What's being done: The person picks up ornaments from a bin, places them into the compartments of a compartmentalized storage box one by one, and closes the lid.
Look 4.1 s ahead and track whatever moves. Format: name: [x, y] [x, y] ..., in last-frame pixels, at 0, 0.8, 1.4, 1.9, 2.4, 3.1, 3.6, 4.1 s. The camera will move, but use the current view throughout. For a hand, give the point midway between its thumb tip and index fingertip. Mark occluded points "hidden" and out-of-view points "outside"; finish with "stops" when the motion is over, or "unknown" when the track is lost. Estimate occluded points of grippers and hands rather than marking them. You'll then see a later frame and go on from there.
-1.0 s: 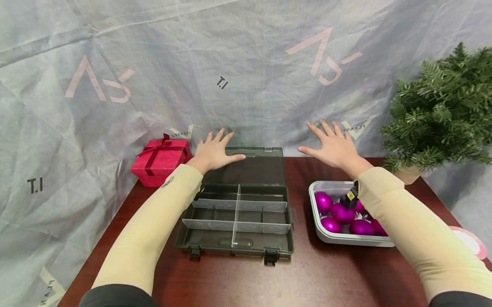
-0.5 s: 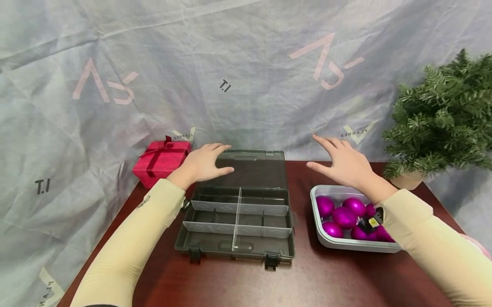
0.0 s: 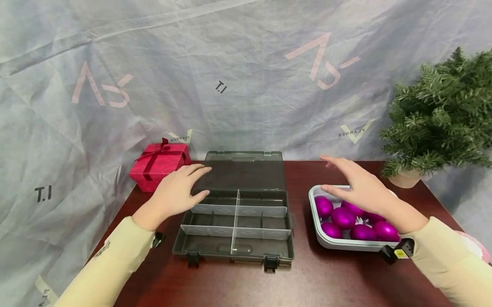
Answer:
smooth magenta ball ornament: [344, 217] [344, 217] [343, 218] [344, 211] [335, 198] [257, 191] [231, 185] [225, 185]
left hand: [213, 180] [189, 202] [192, 208] stops
right hand: [323, 172] [341, 217] [342, 220] [344, 213] [337, 199] [259, 192] [233, 183] [226, 185]

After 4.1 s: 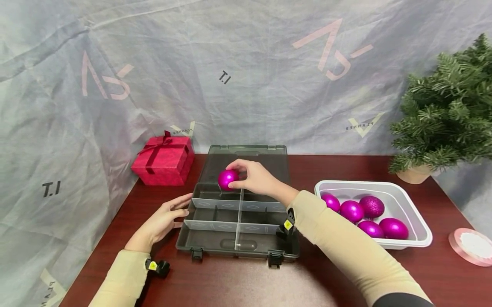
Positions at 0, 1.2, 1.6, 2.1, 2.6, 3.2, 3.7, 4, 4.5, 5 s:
smooth magenta ball ornament: [228, 180] [231, 194] stops
smooth magenta ball ornament: [331, 203] [331, 203] [331, 203] [331, 203] [331, 203] [331, 203] [331, 203] [331, 202] [338, 195] [313, 182]
right hand: [230, 179] [235, 189] [238, 179] [257, 176] [308, 181] [336, 198] [331, 202] [331, 203] [341, 195] [316, 182]

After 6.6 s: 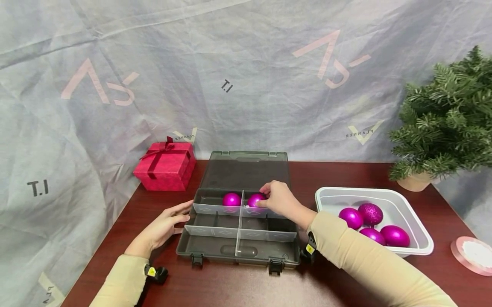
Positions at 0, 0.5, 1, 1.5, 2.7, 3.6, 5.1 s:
smooth magenta ball ornament: [351, 218] [351, 218] [351, 218] [351, 218] [351, 218] [350, 201] [242, 195]
right hand: [262, 199] [266, 194] [279, 186] [314, 186] [348, 215] [349, 199] [242, 193]

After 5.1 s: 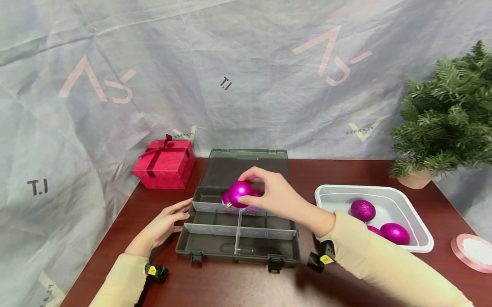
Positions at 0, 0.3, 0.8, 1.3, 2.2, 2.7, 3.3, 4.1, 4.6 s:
smooth magenta ball ornament: [241, 194] [222, 201] [206, 204] [203, 212] [202, 216] stops
right hand: [241, 192] [223, 198] [207, 201] [204, 208] [207, 211] [225, 207] [292, 200] [360, 191] [365, 202]

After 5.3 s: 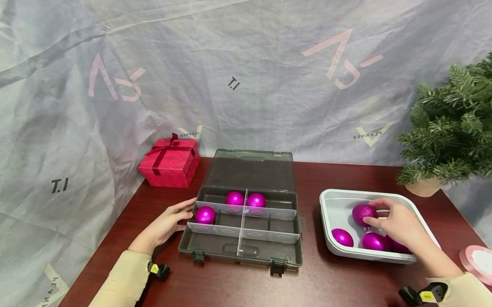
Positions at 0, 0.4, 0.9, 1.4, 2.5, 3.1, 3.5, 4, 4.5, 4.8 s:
glittery magenta ball ornament: [364, 215] [357, 204] [331, 198] [300, 196] [246, 196] [230, 207] [229, 216] [231, 218] stops
right hand: [369, 213] [361, 202] [337, 197] [305, 195] [248, 195] [232, 207] [231, 215] [232, 216] [252, 201] [277, 200]

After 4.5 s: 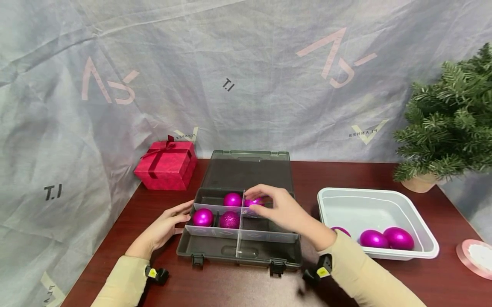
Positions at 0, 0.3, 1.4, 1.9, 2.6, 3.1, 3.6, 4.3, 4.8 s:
smooth magenta ball ornament: [341, 233] [341, 233] [341, 233] [340, 233] [339, 212] [322, 209] [294, 211] [267, 216] [259, 218]
right hand: [249, 202] [274, 200] [342, 230] [343, 232] [341, 211] [325, 207] [298, 210] [270, 215] [260, 217]

